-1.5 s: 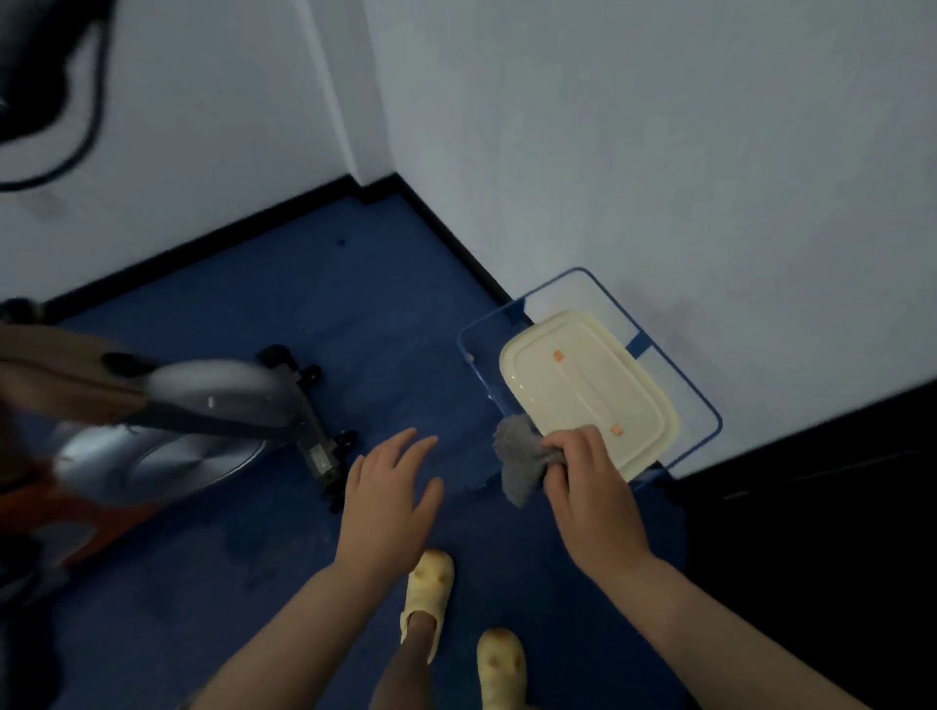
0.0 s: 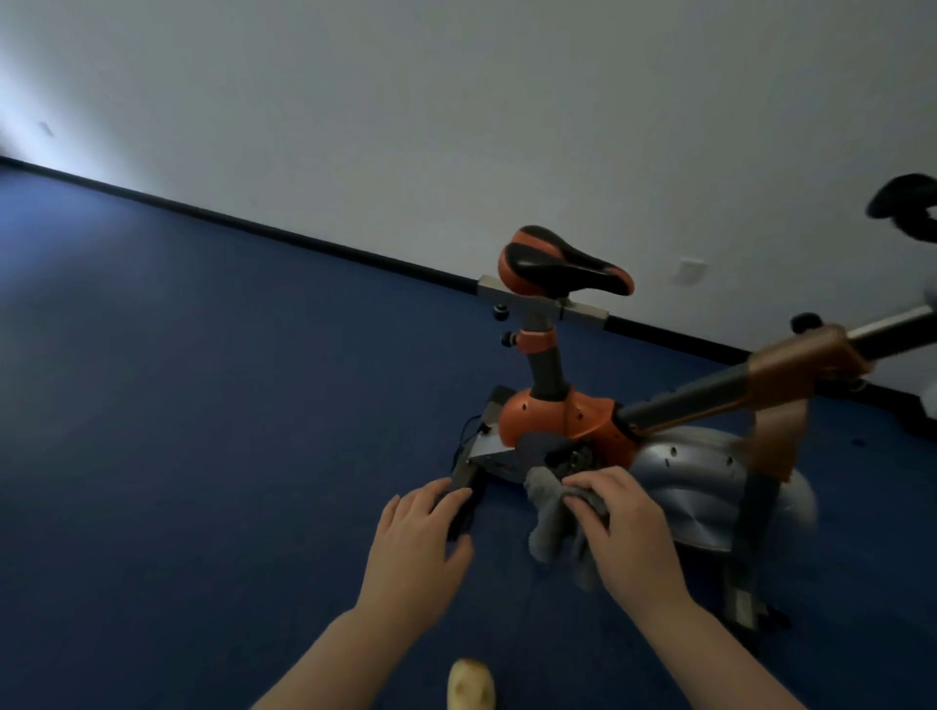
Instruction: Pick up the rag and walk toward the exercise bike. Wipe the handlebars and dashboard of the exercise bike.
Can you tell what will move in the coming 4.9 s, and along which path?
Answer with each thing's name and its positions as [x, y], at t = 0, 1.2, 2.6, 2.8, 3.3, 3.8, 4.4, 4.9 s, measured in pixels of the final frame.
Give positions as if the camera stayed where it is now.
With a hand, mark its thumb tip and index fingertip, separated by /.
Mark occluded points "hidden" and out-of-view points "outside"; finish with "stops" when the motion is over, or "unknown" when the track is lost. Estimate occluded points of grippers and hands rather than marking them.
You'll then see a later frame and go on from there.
gray rag: [559, 518] [399, 261] [580, 177] [605, 178] [686, 179] [750, 175] [897, 150] outside
left hand: [469, 523]/[470, 472] [364, 245]/[380, 235] [592, 164]/[610, 164] [616, 173]/[635, 174] [711, 177]/[731, 181] [770, 183]/[793, 185] [915, 165]/outside [921, 190]/outside
right hand: [570, 499]/[561, 491] [402, 249]/[400, 246] [591, 178]/[591, 173] [619, 180]/[620, 174] [699, 183]/[701, 179] [767, 178]/[775, 175] [934, 148]/outside [914, 194]/outside

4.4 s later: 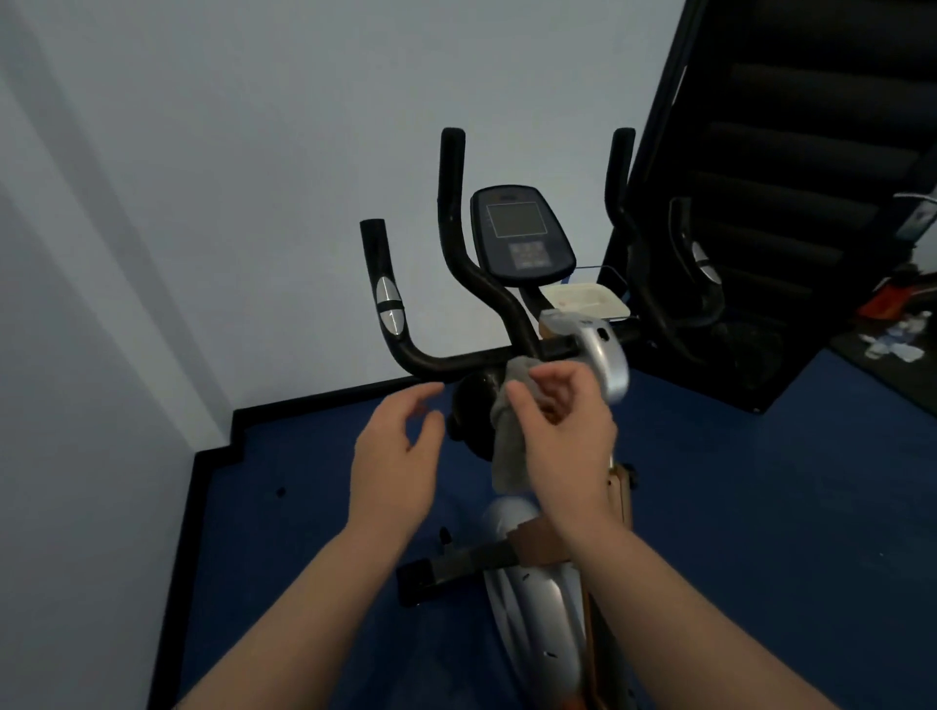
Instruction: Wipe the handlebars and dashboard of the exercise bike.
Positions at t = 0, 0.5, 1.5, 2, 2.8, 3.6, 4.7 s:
gray rag: [512, 425] [501, 391] [504, 425] [505, 421] [516, 410] [514, 394] [488, 374]
left hand: [434, 412]/[442, 382] [465, 408]/[467, 372] [459, 406]/[461, 371] [460, 409]/[461, 372] [460, 407]/[461, 371] [461, 408]/[460, 384] [458, 412]/[463, 383]
right hand: [511, 383]/[530, 373] [491, 414]/[487, 391] [503, 406]/[494, 383] [497, 386]/[488, 363] [515, 414]/[510, 385] [505, 384]/[490, 367] [484, 388]/[476, 356]

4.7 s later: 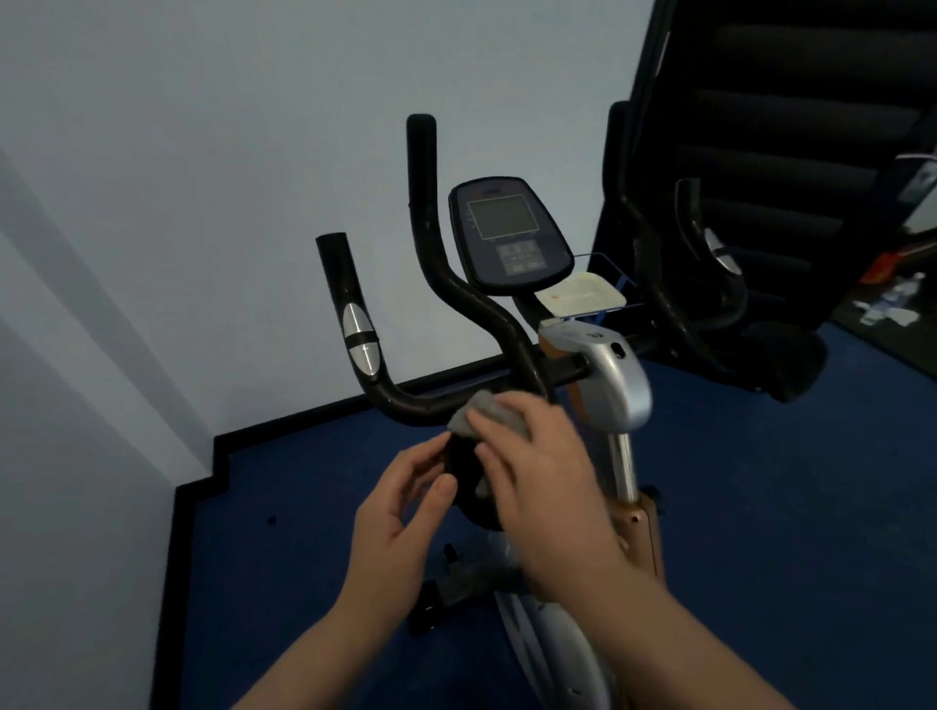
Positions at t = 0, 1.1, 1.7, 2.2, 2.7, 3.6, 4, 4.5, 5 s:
gray rag: [488, 425] [505, 401] [524, 437] [518, 451] [499, 430] [496, 441] [490, 440] [533, 458] [544, 467]
right hand: [484, 444]/[471, 401] [521, 427]/[495, 399] [516, 416]/[521, 418] [521, 444]/[514, 405] [498, 429]/[477, 403] [491, 405]/[489, 398] [486, 408]/[477, 395] [523, 474]/[503, 425] [544, 473]/[525, 452]

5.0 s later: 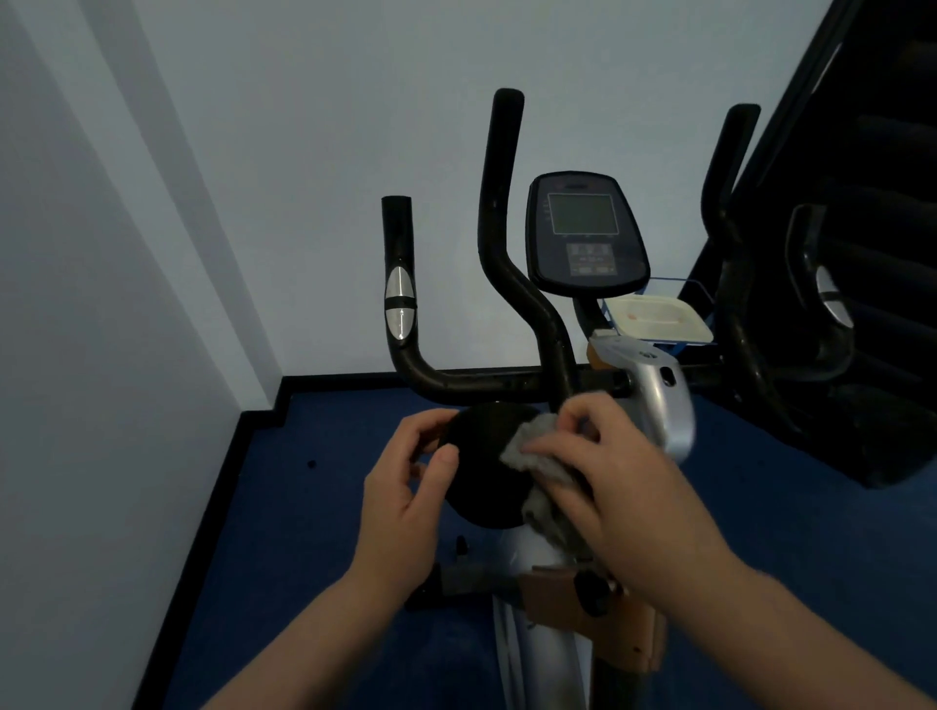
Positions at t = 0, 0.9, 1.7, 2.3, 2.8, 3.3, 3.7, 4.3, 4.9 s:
gray rag: [540, 471] [474, 468] [503, 434] [476, 420] [500, 445] [514, 466] [504, 436] [467, 428] [478, 492]
left hand: [451, 443]/[468, 415] [438, 451]/[463, 422] [440, 449]/[463, 419] [454, 426]/[469, 412] [447, 430]/[468, 417] [444, 428]/[465, 419] [445, 428]/[466, 418] [438, 429]/[464, 417] [426, 427]/[463, 417]
right hand: [538, 478]/[525, 451] [470, 433]/[462, 405] [520, 467]/[498, 416] [486, 405]/[467, 378] [520, 463]/[500, 436] [518, 521]/[495, 472] [515, 477]/[500, 453] [476, 447]/[462, 420] [493, 527]/[476, 511]

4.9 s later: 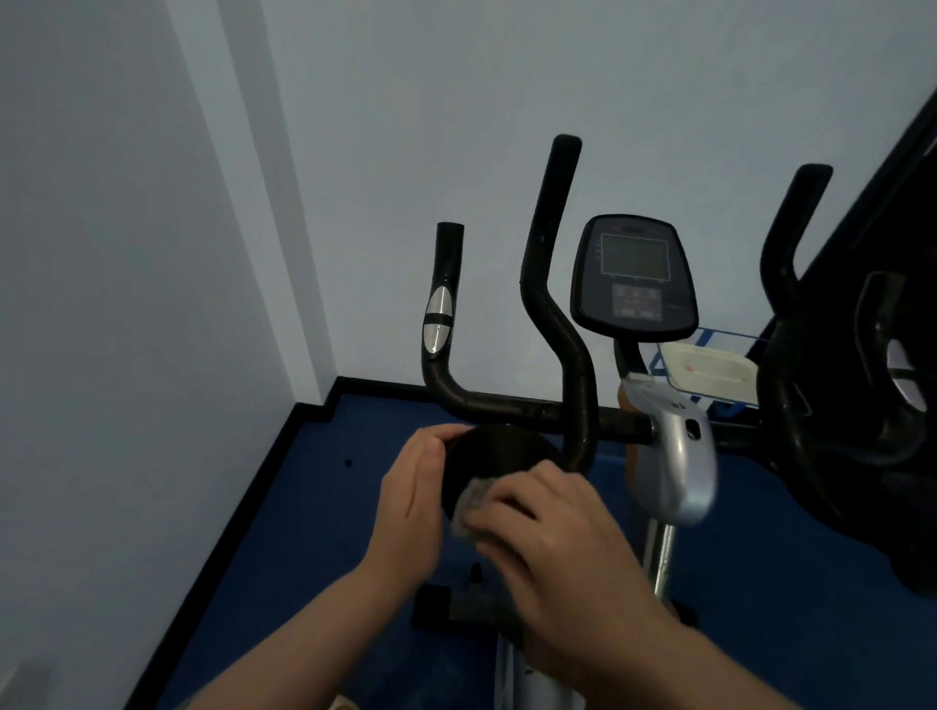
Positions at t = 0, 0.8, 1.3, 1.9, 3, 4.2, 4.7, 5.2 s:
gray rag: [474, 507] [492, 495] [483, 449] [519, 439] [511, 432] [478, 433] [525, 463] [533, 458]
left hand: [436, 436]/[475, 434] [440, 437]/[475, 434] [437, 438]/[473, 437] [461, 449]/[481, 433] [460, 450]/[482, 434] [452, 454]/[468, 476] [456, 455]/[469, 476] [462, 462]/[471, 474]
right hand: [483, 544]/[469, 524] [497, 532]/[484, 514] [496, 478]/[488, 463] [523, 466]/[512, 450] [513, 424]/[516, 398] [481, 422]/[481, 406] [535, 454]/[535, 410] [535, 442]/[539, 440]

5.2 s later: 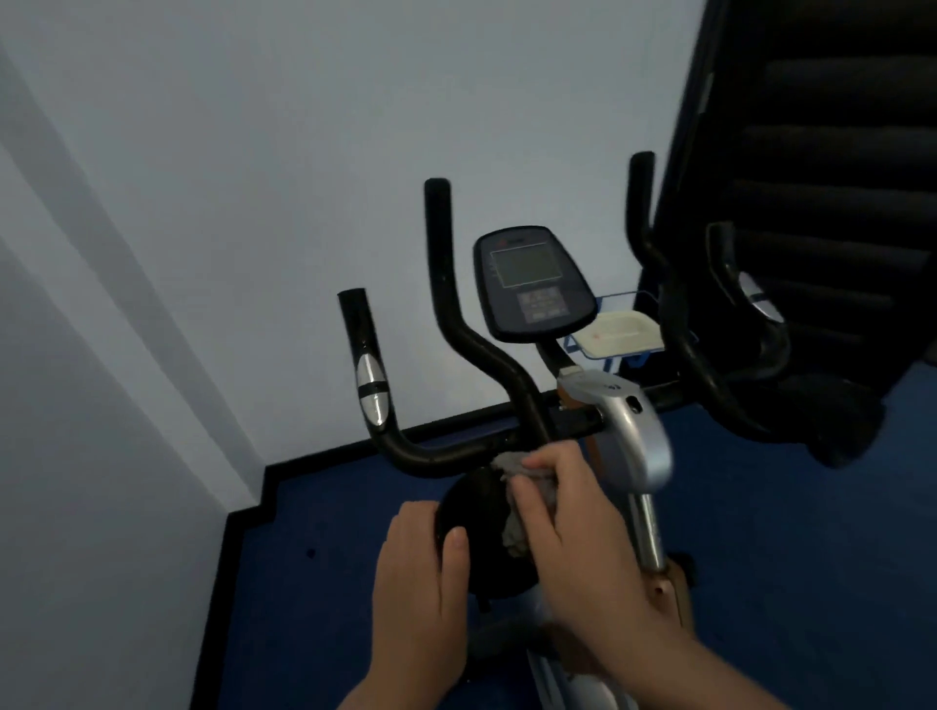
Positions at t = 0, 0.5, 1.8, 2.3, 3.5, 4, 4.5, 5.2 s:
gray rag: [520, 495] [534, 525] [501, 465] [497, 487] [482, 510] [507, 504] [520, 532] [558, 437]
left hand: [456, 528]/[466, 533] [461, 535]/[467, 532] [451, 522]/[464, 526] [448, 521]/[462, 529] [432, 520]/[462, 528] [431, 518]/[459, 527] [433, 519]/[458, 520] [481, 440]/[484, 421]
right hand: [515, 479]/[519, 475] [545, 505]/[553, 483] [485, 466]/[482, 443] [488, 502]/[464, 465] [470, 540]/[464, 516] [485, 560]/[478, 544] [524, 566]/[519, 547] [539, 441]/[539, 421]

